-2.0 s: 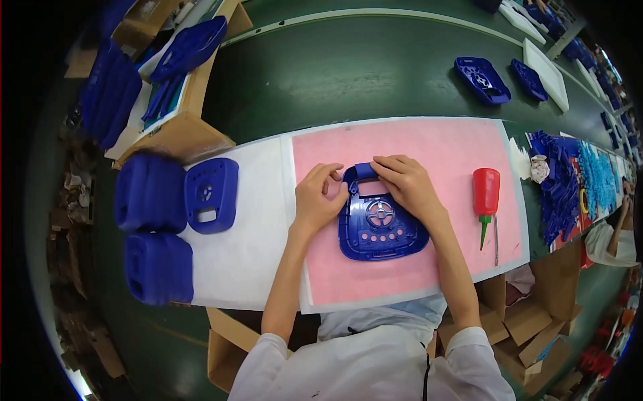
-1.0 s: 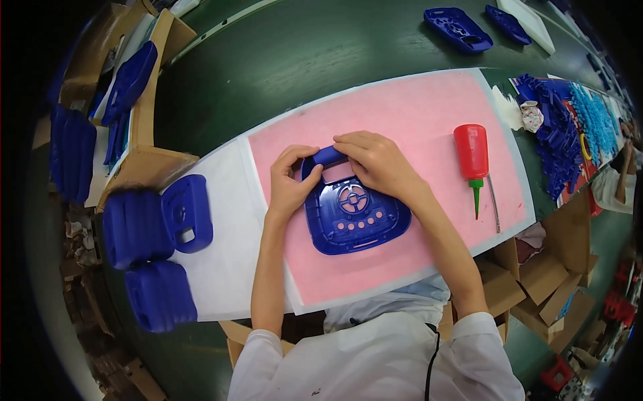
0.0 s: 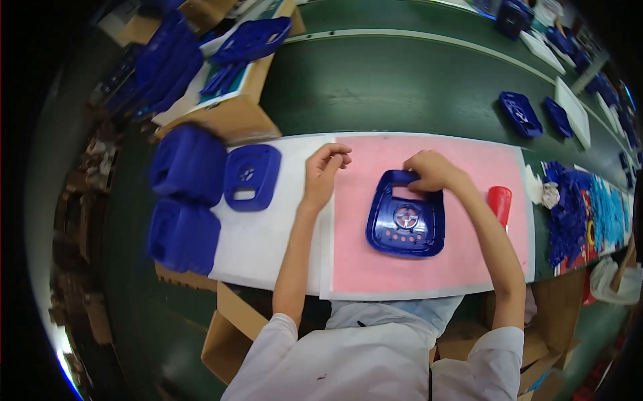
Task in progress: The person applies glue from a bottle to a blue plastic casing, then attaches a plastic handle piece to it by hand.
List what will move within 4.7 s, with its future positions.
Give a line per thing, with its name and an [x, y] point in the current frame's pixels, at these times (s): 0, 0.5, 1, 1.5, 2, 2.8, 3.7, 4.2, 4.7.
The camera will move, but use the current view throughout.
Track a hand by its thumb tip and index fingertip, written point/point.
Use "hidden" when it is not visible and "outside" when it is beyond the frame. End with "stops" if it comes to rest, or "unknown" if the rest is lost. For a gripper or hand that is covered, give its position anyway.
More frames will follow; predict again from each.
blue plastic casing: [406, 215] [424, 81] stops
blue plastic casing: [251, 176] [246, 179] [279, 162] [410, 205] [422, 205] stops
red glue bottle with green nozzle: [499, 206] [499, 206] [492, 205] [487, 167] [473, 166] [467, 166] [461, 168] [494, 170] [485, 167]
left hand: [340, 157]/[348, 152] [233, 217]/[236, 202] [257, 152]/[249, 145] [392, 156]/[391, 158] [394, 182]/[396, 162] stops
right hand: [414, 182]/[413, 170] [480, 175]/[493, 183] [476, 201]/[495, 202] [499, 171]/[477, 152] [470, 168]/[480, 154] [467, 167]/[477, 153] [456, 171]/[472, 152] [507, 173]/[503, 161] [486, 167]/[498, 155]

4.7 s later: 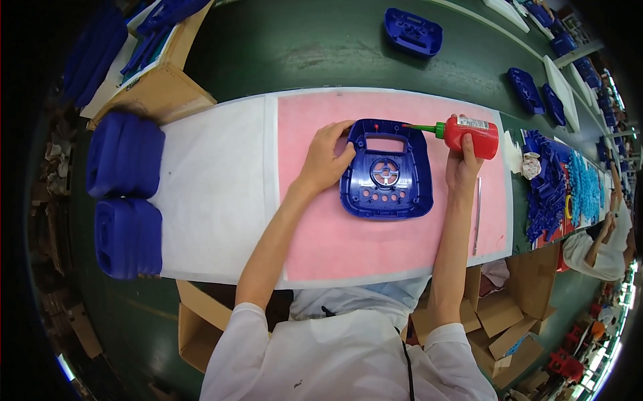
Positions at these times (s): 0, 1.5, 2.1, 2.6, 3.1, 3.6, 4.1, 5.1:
blue plastic casing: [386, 171] [390, 172] [397, 173] [401, 191] [397, 197] [390, 196] [382, 193] [371, 180]
red glue bottle with green nozzle: [468, 135] [451, 139] [489, 148] [481, 174] stops
blue plastic handle piece: hidden hidden hidden hidden hidden [530, 205] [421, 146] [371, 145]
left hand: [352, 146]/[353, 124] [350, 146]/[351, 124] [351, 148]/[353, 124] [334, 158]/[353, 133] [330, 158]/[353, 134] [330, 156]/[348, 136] [348, 158]/[359, 134] [359, 152]/[363, 135]
right hand: [465, 133]/[478, 120] [433, 138]/[452, 118] [504, 150]/[488, 134] [469, 152]/[485, 161] [527, 215]/[535, 222] [525, 190]/[519, 193] [428, 141]/[408, 141] [382, 156]/[386, 142]

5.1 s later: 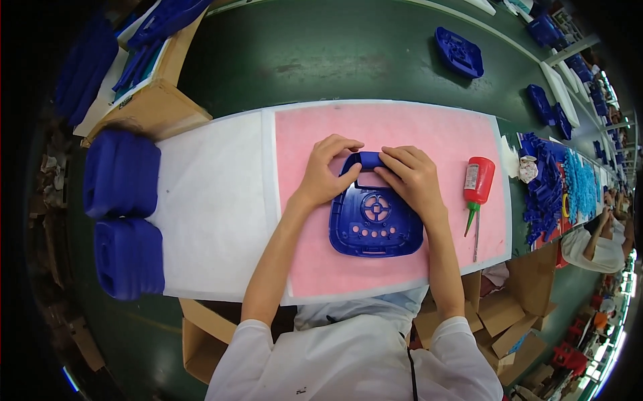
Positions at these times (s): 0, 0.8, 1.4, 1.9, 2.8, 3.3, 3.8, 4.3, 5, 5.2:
blue plastic casing: [376, 208] [385, 208] [386, 207] [388, 217] [377, 219] [430, 52] stops
blue plastic casing: hidden hidden hidden hidden hidden [116, 262] [115, 270] [114, 258] [198, 311] [290, 324]
red glue bottle with green nozzle: [478, 182] [478, 182] [478, 182] [478, 182] [478, 182] [478, 182] [478, 185] [480, 181] [469, 157] [445, 154]
blue plastic handle piece: [371, 159] [372, 160] [372, 160] [374, 161] [380, 160] [393, 64] hidden hidden hidden hidden
left hand: [359, 166]/[361, 149] [359, 167]/[362, 151] [357, 168]/[361, 152] [357, 168]/[361, 152] [346, 151]/[348, 139] [277, 173]/[273, 148] [121, 226]/[104, 217] [127, 283]/[108, 268] [99, 275]/[133, 264] [266, 223]/[284, 266]
right hand: [381, 169]/[385, 156] [387, 169]/[384, 157] [387, 170]/[384, 157] [387, 171]/[384, 156] [398, 166]/[398, 151] [398, 90]/[396, 102] [473, 169]/[487, 168] [466, 169]/[478, 176] [478, 138]/[439, 140] [449, 141]/[416, 137]

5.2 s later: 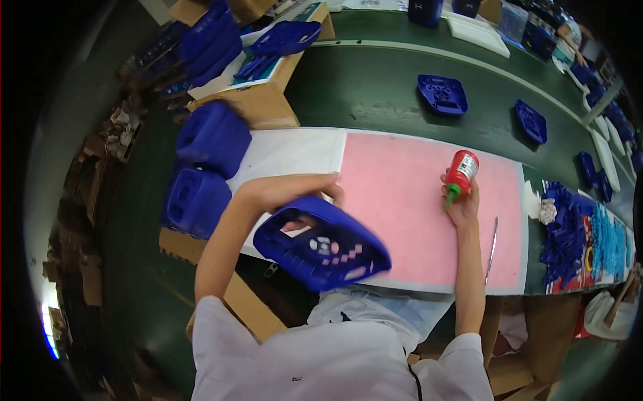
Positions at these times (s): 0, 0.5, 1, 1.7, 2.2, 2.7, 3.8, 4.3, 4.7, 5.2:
blue plastic casing: [321, 244] [401, 224] [404, 215] [406, 213] [406, 212] hidden [405, 213] stops
red glue bottle with green nozzle: [461, 174] [490, 184] [468, 185] [459, 188] [455, 188] [456, 187] [457, 191] [454, 192] [450, 192] [496, 190]
left hand: [332, 169]/[331, 210] [417, 198]/[426, 197] [391, 183]/[396, 172] stops
right hand: [473, 175]/[449, 170] [499, 191]/[481, 176] [459, 191]/[464, 177] [447, 195]/[457, 183] [443, 197]/[452, 185] [443, 195]/[454, 183] [443, 196]/[455, 184] [439, 199]/[452, 182] [434, 199]/[448, 179] [490, 197]/[494, 182]

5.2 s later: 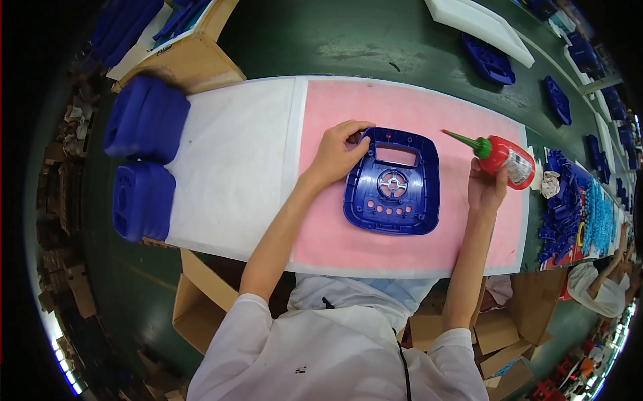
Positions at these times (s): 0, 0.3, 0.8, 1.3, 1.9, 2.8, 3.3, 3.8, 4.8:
red glue bottle with green nozzle: [505, 160] [496, 161] [477, 160] [476, 158] [474, 161] [517, 166] [480, 176] [491, 185] [491, 185]
right hand: [498, 167]/[500, 146] [482, 163]/[498, 149] [459, 162]/[475, 147] [458, 162]/[472, 147] [456, 165]/[470, 150] [533, 175]/[509, 145] [481, 156]/[485, 188] [547, 252]/[548, 264] [523, 173]/[492, 163]

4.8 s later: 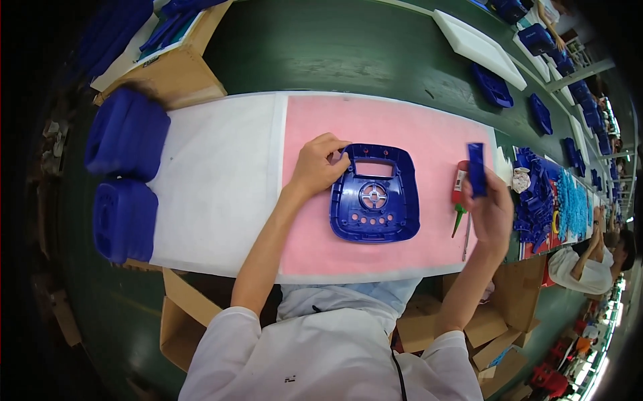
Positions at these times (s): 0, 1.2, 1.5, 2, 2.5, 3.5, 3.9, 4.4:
blue plastic casing: [374, 194] [368, 197] [367, 198] [366, 197] [361, 200] [363, 202] [365, 198] [368, 199]
blue plastic handle piece: [476, 169] [364, 153] [364, 154] [363, 151] [357, 154] [358, 155] [365, 154] hidden
left hand: [345, 156]/[349, 146] [344, 158]/[346, 148] [346, 159]/[347, 146] [351, 160]/[352, 143] [342, 162]/[342, 146] [342, 161]/[342, 148] [345, 157]/[344, 146] [330, 140]/[340, 139]
right hand: [493, 171]/[464, 165] [383, 162]/[380, 147] [381, 162]/[379, 147] [379, 162]/[381, 146] [379, 165]/[379, 149] [380, 165]/[378, 150] [401, 156]/[401, 130] [348, 178]/[354, 150]

